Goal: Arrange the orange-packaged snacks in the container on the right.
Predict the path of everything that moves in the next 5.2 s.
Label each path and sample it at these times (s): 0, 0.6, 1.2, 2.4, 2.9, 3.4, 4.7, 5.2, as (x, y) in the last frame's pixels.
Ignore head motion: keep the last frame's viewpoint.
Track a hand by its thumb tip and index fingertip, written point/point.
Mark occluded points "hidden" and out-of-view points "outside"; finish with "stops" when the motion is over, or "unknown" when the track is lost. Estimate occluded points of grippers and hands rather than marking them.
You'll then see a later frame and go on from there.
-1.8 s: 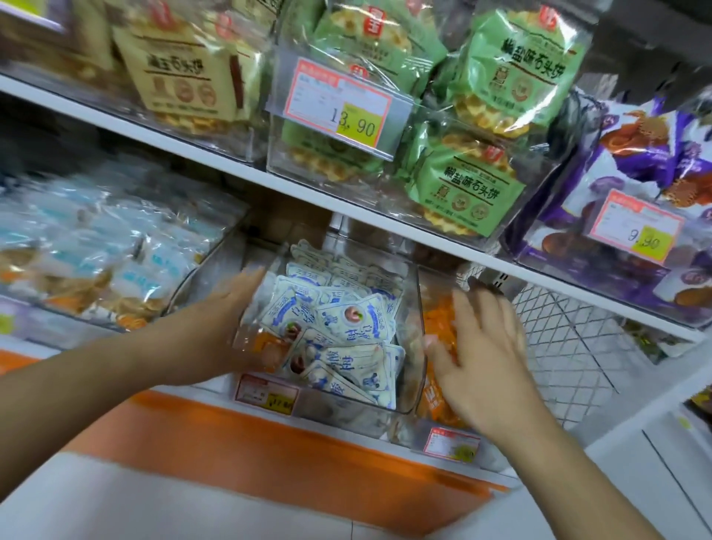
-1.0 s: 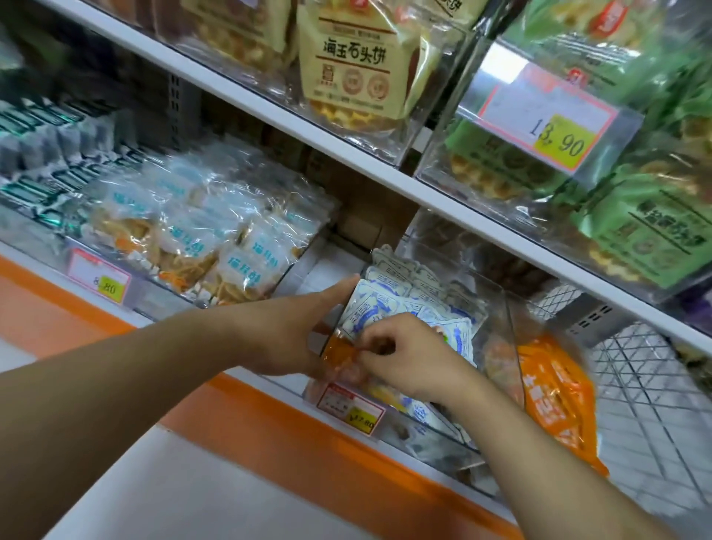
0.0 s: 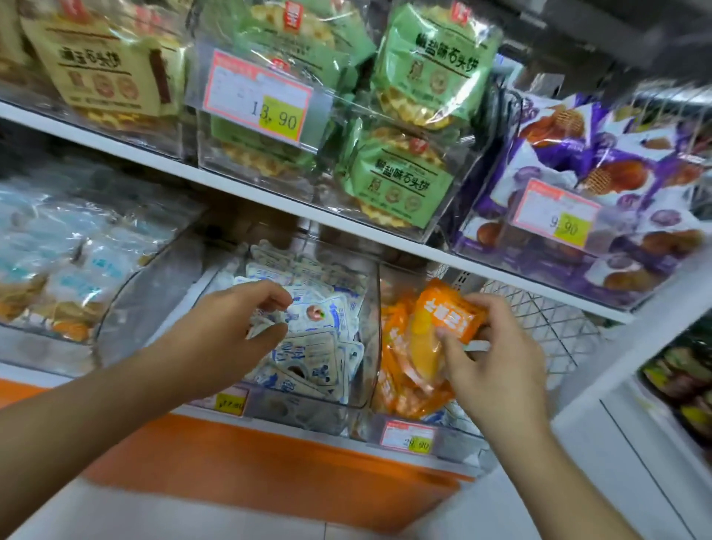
orange snack packet: (436, 331) (402, 326) hidden hidden hidden hidden hidden hidden
orange snack packet: hidden (223, 359) hidden (232, 359) (226, 315) (361, 323) (413, 339) (403, 336)
left hand: (285, 325)/(295, 302) (237, 338)/(227, 268) (200, 358)/(200, 265) (204, 365)/(211, 260) (231, 351)/(238, 281) (338, 334)/(343, 316) (303, 343)/(306, 308) (261, 326)/(272, 298)
right hand: (441, 328)/(462, 302) (403, 346)/(403, 341) (228, 352)/(199, 350) (240, 337)/(230, 330) (265, 289)/(258, 289) (349, 335)/(360, 305) (402, 340)/(430, 314) (393, 340)/(431, 305)

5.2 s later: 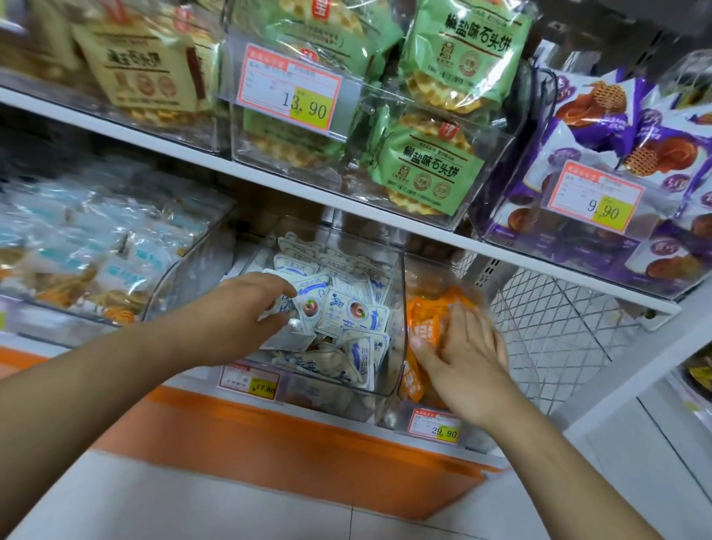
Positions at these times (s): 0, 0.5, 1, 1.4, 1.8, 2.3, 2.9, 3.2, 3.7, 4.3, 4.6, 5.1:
orange snack packet: hidden hidden hidden (291, 349) (291, 349) (291, 315) (292, 266) (398, 300) (485, 306) (430, 319) hidden hidden
left hand: (290, 315)/(300, 288) (253, 357)/(241, 262) (254, 353)/(257, 274) (256, 358)/(258, 282) (256, 353)/(258, 279) (254, 350)/(256, 281) (265, 328)/(262, 252) (303, 341)/(312, 293) (320, 351)/(327, 309) (323, 359)/(336, 324) (364, 359)/(367, 342) (293, 324)/(300, 321)
right hand: (420, 330)/(458, 295) (282, 358)/(284, 345) (299, 338)/(297, 333) (342, 292)/(351, 256) (307, 333)/(280, 317) (299, 346)/(286, 341) (324, 263)/(323, 262) (421, 293)/(427, 287) (512, 306)/(522, 297) (428, 323)/(429, 290) (389, 341)/(393, 298) (389, 343)/(397, 300)

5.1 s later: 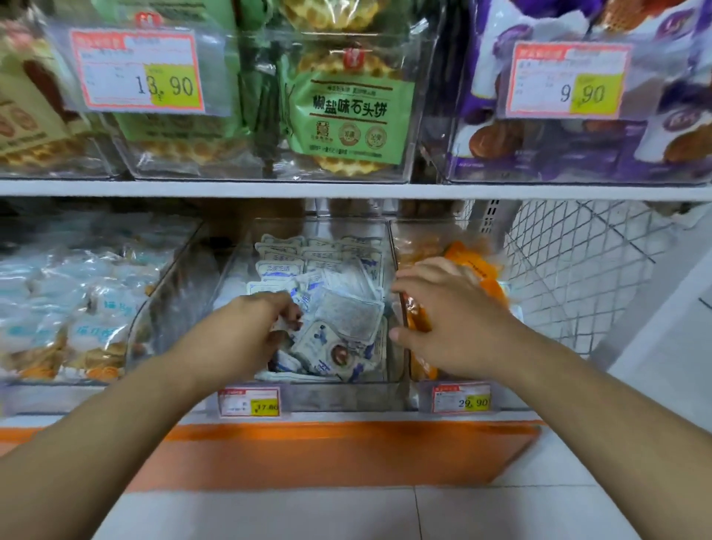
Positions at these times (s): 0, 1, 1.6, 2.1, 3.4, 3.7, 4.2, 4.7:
orange snack packet: hidden hidden hidden hidden (345, 303) (325, 295) (463, 273) (457, 297)
left hand: (283, 331)/(290, 326) (365, 334)/(374, 309) (331, 332)/(339, 318) (362, 364)/(357, 321) (323, 309)/(330, 296) (332, 315)/(327, 272) (369, 334)/(347, 255) (412, 356)/(399, 282)
right hand: (385, 325)/(386, 275) (389, 324)/(388, 274) (390, 324)/(386, 275) (390, 322)/(387, 272) (366, 314)/(364, 261) (358, 302)/(345, 292) (500, 274)/(491, 266) (472, 289)/(473, 300)

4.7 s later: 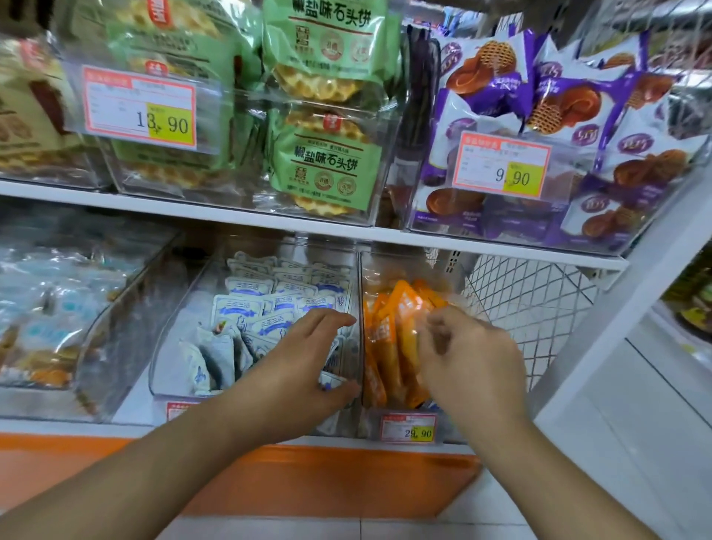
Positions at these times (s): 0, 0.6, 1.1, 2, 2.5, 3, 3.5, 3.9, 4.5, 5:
white and blue snack packet: hidden hidden hidden hidden hidden hidden (470, 335) (465, 345) (472, 354) (465, 364)
left hand: (363, 384)/(359, 313) (460, 390)/(470, 321) (423, 368)/(436, 335) (392, 327)/(384, 315) (408, 346)/(418, 308) (482, 355)/(460, 347) (472, 371)/(479, 321) (468, 375)/(472, 330) (477, 382)/(473, 342) (472, 379)/(476, 365)
right hand: (424, 326)/(425, 335) (503, 368)/(488, 322) (469, 384)/(461, 366) (448, 325)/(437, 325) (509, 372)/(487, 335) (506, 368)/(489, 331) (498, 378)/(489, 328) (498, 379)/(493, 325) (499, 377)/(493, 323) (504, 357)/(498, 320)

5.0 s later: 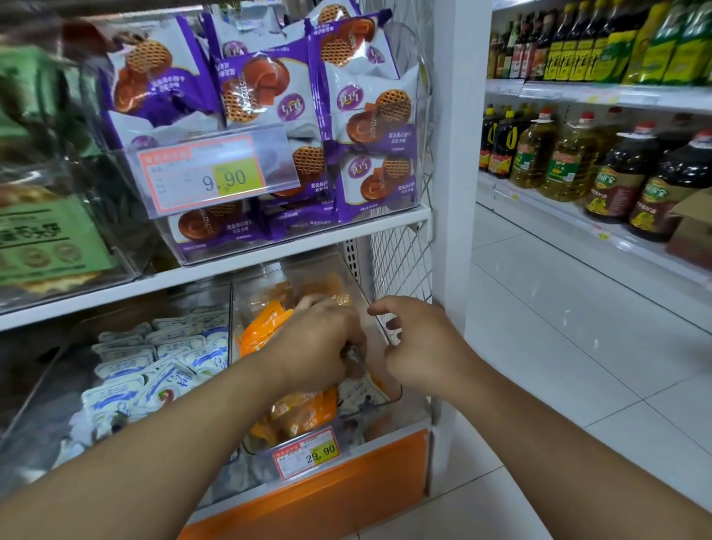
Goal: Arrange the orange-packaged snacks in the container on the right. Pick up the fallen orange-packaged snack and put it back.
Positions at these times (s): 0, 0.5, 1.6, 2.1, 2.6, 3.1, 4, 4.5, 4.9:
white and blue snack packet: (354, 359) (364, 318) (152, 388) hidden hidden hidden hidden hidden hidden
orange and clear snack packet: (306, 403) (312, 435) hidden outside outside outside (311, 408) hidden hidden
bunch of orange snack packets: hidden hidden hidden hidden hidden hidden (259, 363) (246, 354) (253, 352)
left hand: (364, 371)/(366, 354) (343, 302)/(346, 299) (96, 465)/(73, 382) outside outside outside (226, 414)/(215, 355) (228, 421)/(221, 348) (244, 414)/(225, 350)
right hand: (378, 339)/(365, 304) (343, 346)/(345, 281) (161, 421)/(147, 350) outside outside outside (337, 357)/(308, 346) (232, 431)/(245, 353) (278, 386)/(261, 338)

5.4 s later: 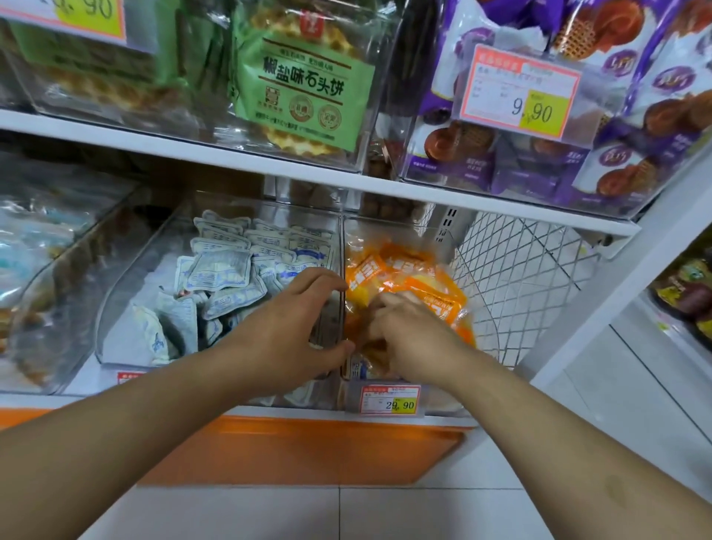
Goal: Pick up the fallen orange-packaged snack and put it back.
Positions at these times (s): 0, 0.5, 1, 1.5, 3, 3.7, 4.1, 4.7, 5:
bunch of orange snack packets: (403, 284) (403, 284) (403, 284) (403, 284) (403, 284) (390, 300) (390, 301) (457, 304) (462, 324)
left hand: (359, 344)/(354, 284) (356, 344)/(353, 287) (357, 345)/(354, 286) (356, 346)/(355, 285) (328, 295)/(326, 232) (355, 337)/(359, 275) (357, 337)/(358, 276) (460, 336)/(459, 276) (470, 354)/(455, 309)
right hand: (379, 354)/(356, 343) (373, 356)/(352, 346) (364, 348)/(357, 342) (353, 345)/(348, 339) (387, 324)/(407, 271) (388, 319)/(401, 292) (387, 324)/(405, 286) (481, 338)/(471, 293) (481, 325)/(485, 303)

